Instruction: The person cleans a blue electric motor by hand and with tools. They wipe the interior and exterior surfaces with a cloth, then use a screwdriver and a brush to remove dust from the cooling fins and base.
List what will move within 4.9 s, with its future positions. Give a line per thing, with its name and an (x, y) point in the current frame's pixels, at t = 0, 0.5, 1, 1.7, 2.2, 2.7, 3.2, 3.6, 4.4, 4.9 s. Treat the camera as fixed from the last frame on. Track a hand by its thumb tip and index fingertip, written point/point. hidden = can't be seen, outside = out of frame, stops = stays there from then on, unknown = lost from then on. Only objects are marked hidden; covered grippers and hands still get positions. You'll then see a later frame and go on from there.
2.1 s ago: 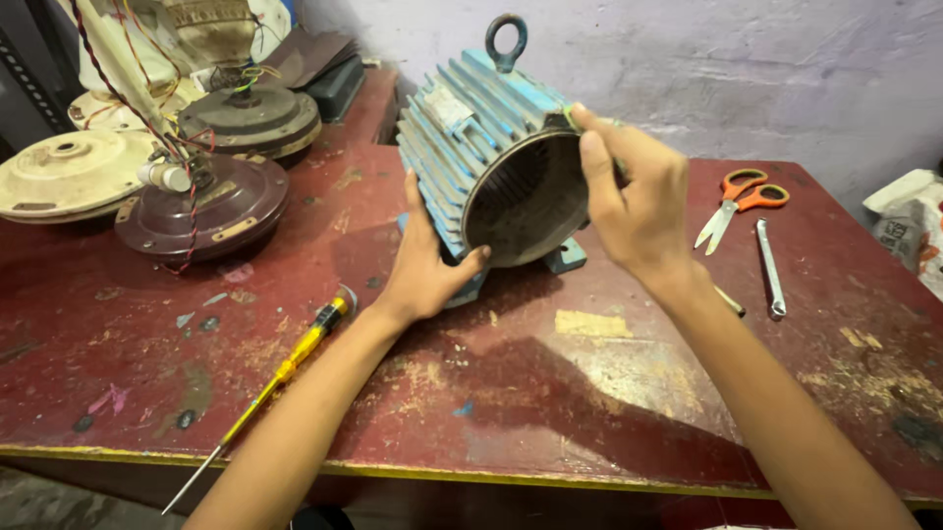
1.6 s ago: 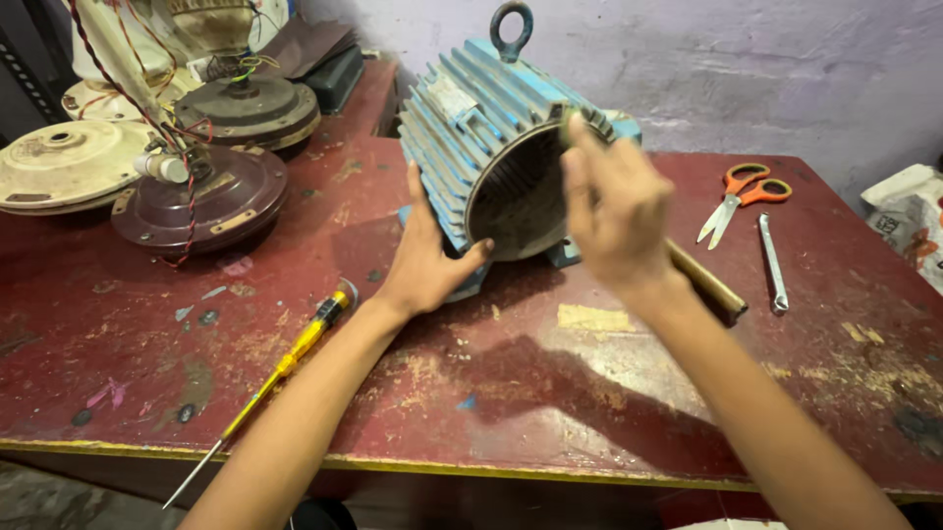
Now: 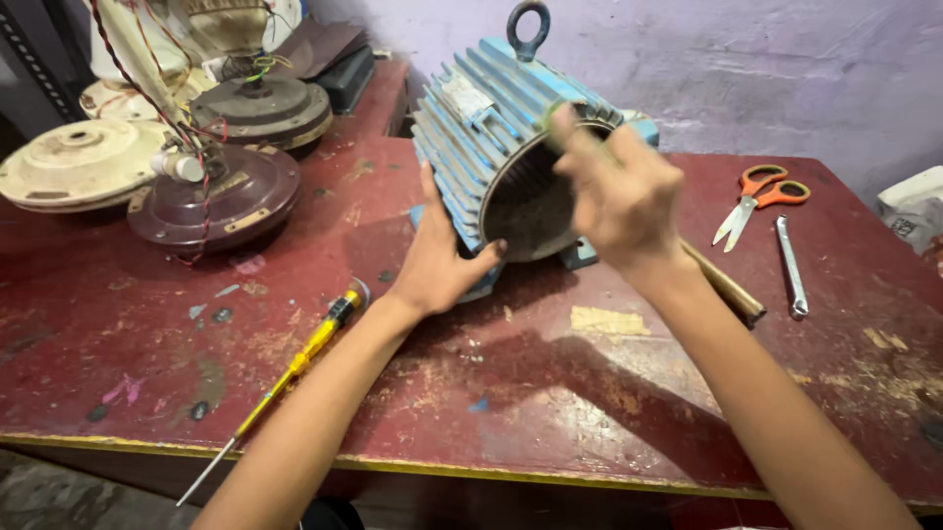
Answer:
green sandpaper strip: (551, 118) (562, 116) (530, 141) (621, 143) hidden hidden hidden hidden hidden (543, 245)
right hand: (544, 165)/(531, 127) (556, 162)/(556, 113) (553, 179)/(554, 130) (627, 164)/(625, 123) (541, 275)/(534, 258) (527, 268)/(530, 272) (533, 275)/(524, 255) (560, 275)/(553, 259) (546, 272)/(539, 243) (557, 269)/(546, 245)

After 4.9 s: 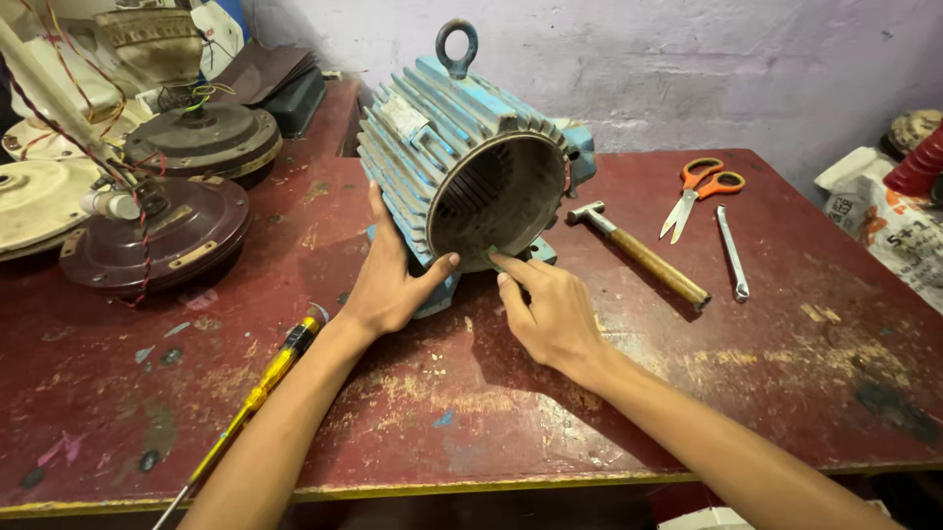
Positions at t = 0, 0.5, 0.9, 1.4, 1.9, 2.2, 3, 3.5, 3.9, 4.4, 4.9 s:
green sandpaper strip: (492, 253) (476, 263) (514, 216) (558, 110) (499, 96) (484, 89) (495, 99) (482, 87) (493, 102) (488, 98) (469, 82)
left hand: (455, 259)/(361, 179) (454, 262)/(364, 179) (456, 260)/(362, 182) (454, 261)/(359, 183) (454, 261)/(361, 180) (456, 260)/(362, 179) (457, 258)/(363, 177) (455, 260)/(361, 181) (455, 260)/(357, 180) (374, 235)/(371, 231) (370, 244)/(376, 239)
right hand: (507, 276)/(496, 254) (490, 281)/(485, 264) (534, 243)/(526, 215) (576, 141)/(557, 100) (523, 91)/(495, 81) (512, 88)/(482, 77) (535, 101)/(497, 93) (519, 94)/(477, 81) (525, 105)/(486, 97) (521, 99)/(482, 91) (514, 79)/(460, 77)

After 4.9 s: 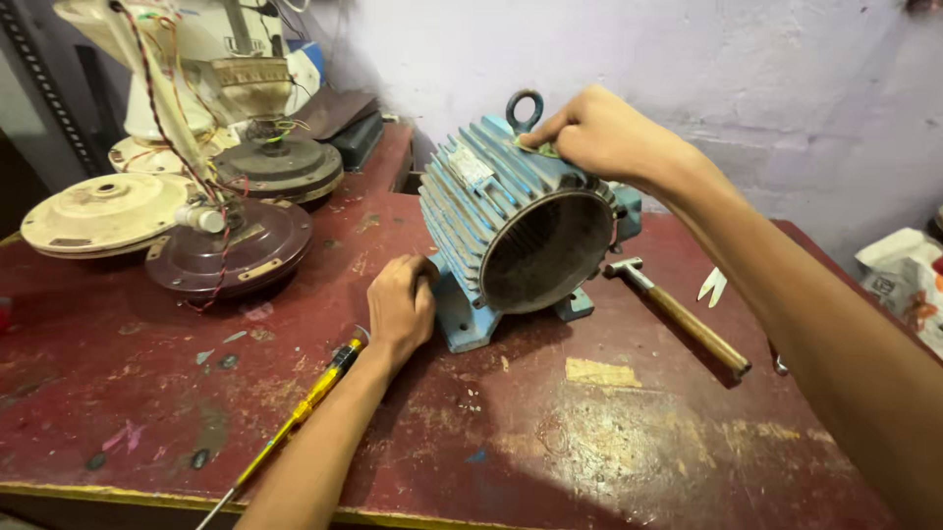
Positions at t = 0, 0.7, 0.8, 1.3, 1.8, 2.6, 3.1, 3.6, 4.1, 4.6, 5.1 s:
green sandpaper strip: (533, 146) (574, 172) (559, 164) (553, 146) (546, 149) (550, 150) (551, 161) (549, 161) (531, 136) (564, 109) (535, 161)
right hand: (576, 147)/(525, 140) (628, 174)/(570, 168) (600, 167)/(550, 165) (589, 153)/(540, 137) (583, 151)/(533, 141) (596, 158)/(541, 147) (601, 169)/(548, 156) (598, 166)/(546, 155) (562, 172)/(545, 163) (574, 121)/(576, 97) (553, 152)/(529, 136)

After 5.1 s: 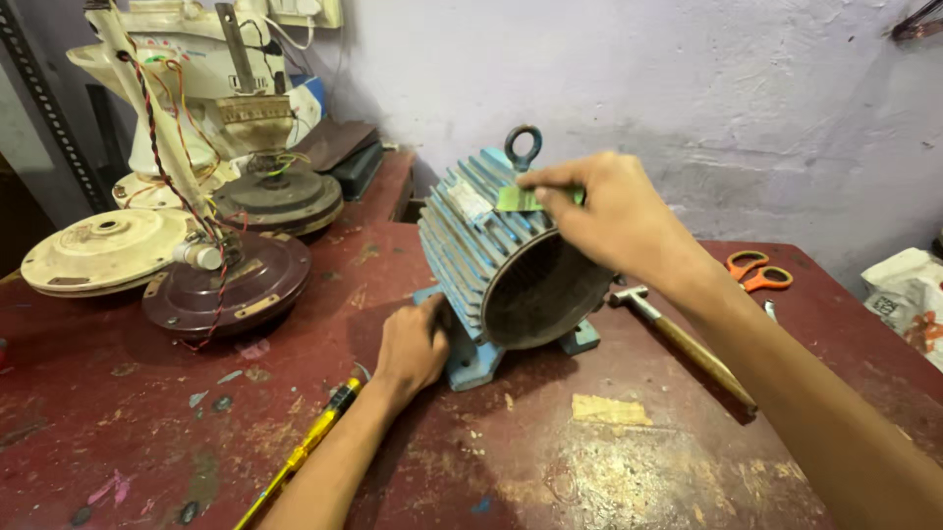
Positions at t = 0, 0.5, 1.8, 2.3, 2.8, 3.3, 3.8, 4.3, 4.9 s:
blue finned motor housing: (514, 258) (514, 258) (514, 258) (514, 258) (514, 258) (515, 254) (511, 247) (494, 238) (496, 235)
green sandpaper strip: (530, 199) (509, 199) (546, 364) (565, 397) stops
left hand: (435, 325)/(444, 308) (438, 323)/(447, 312) (436, 326)/(444, 317) (435, 325)/(445, 316) (423, 308)/(431, 299) (412, 187)/(450, 201) (413, 196)/(446, 199) (415, 224)/(427, 220) (422, 231)/(428, 224)
right hand: (548, 190)/(524, 174) (546, 211)/(527, 195) (566, 370)/(546, 354) (581, 349)/(589, 359) (633, 347)/(629, 359) (657, 189)/(618, 201) (648, 182)/(616, 194) (599, 149)/(566, 160) (536, 233)/(545, 232)

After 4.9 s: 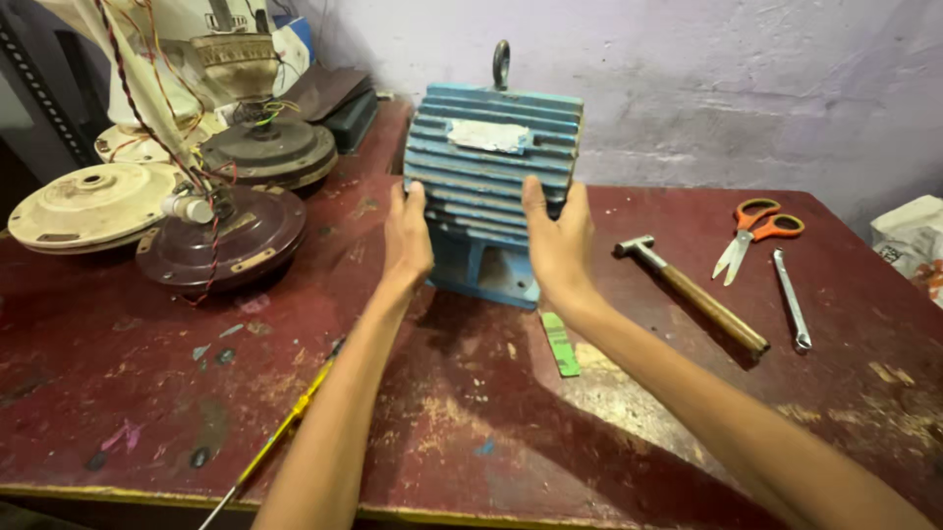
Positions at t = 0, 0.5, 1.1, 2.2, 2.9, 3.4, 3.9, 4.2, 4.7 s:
blue finned motor housing: (491, 184) (497, 187) (493, 193) (521, 207) (527, 206) (527, 193) (536, 192) stops
left hand: (412, 183)/(420, 176) (410, 171)/(404, 168) (402, 186)/(424, 178) (420, 191)/(440, 185) (445, 203)/(454, 197) (444, 211)/(455, 209) (408, 213)/(430, 210) (417, 234)/(433, 240) (434, 234)/(446, 233)
right hand: (532, 179)/(542, 179) (529, 180)/(551, 193) (544, 155)/(543, 194) (549, 175)/(555, 171) (599, 166)/(594, 188) (593, 130)/(593, 179) (589, 289)/(618, 287) (570, 358)/(573, 349) (585, 285)/(587, 293)

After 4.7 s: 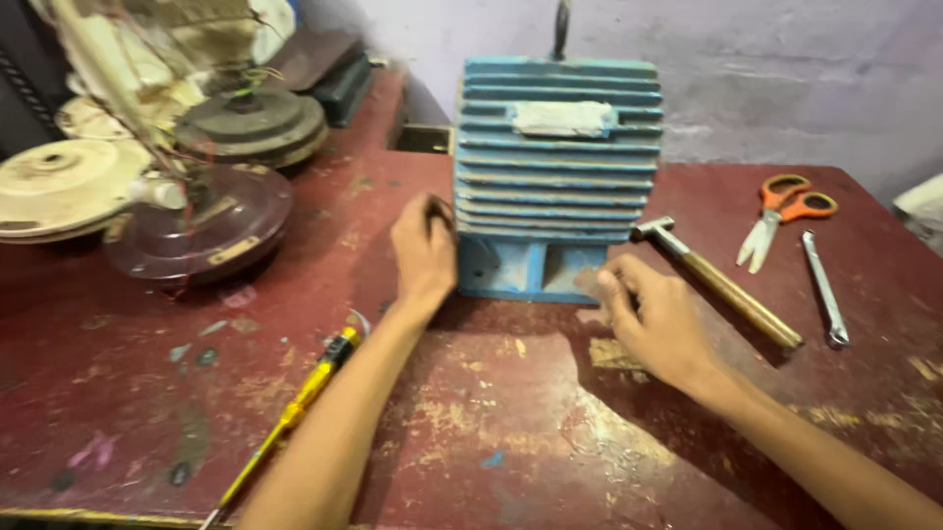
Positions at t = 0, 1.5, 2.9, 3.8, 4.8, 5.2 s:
left hand: (431, 215)/(444, 214) (422, 201)/(432, 198) (421, 223)/(432, 225) (429, 184)/(417, 211) (431, 179)/(454, 190) (433, 185)/(470, 203)
right hand: (600, 274)/(600, 281) (584, 267)/(565, 254) (594, 302)/(569, 281) (598, 300)/(559, 285) (588, 308)/(568, 285) (585, 305)/(562, 290)

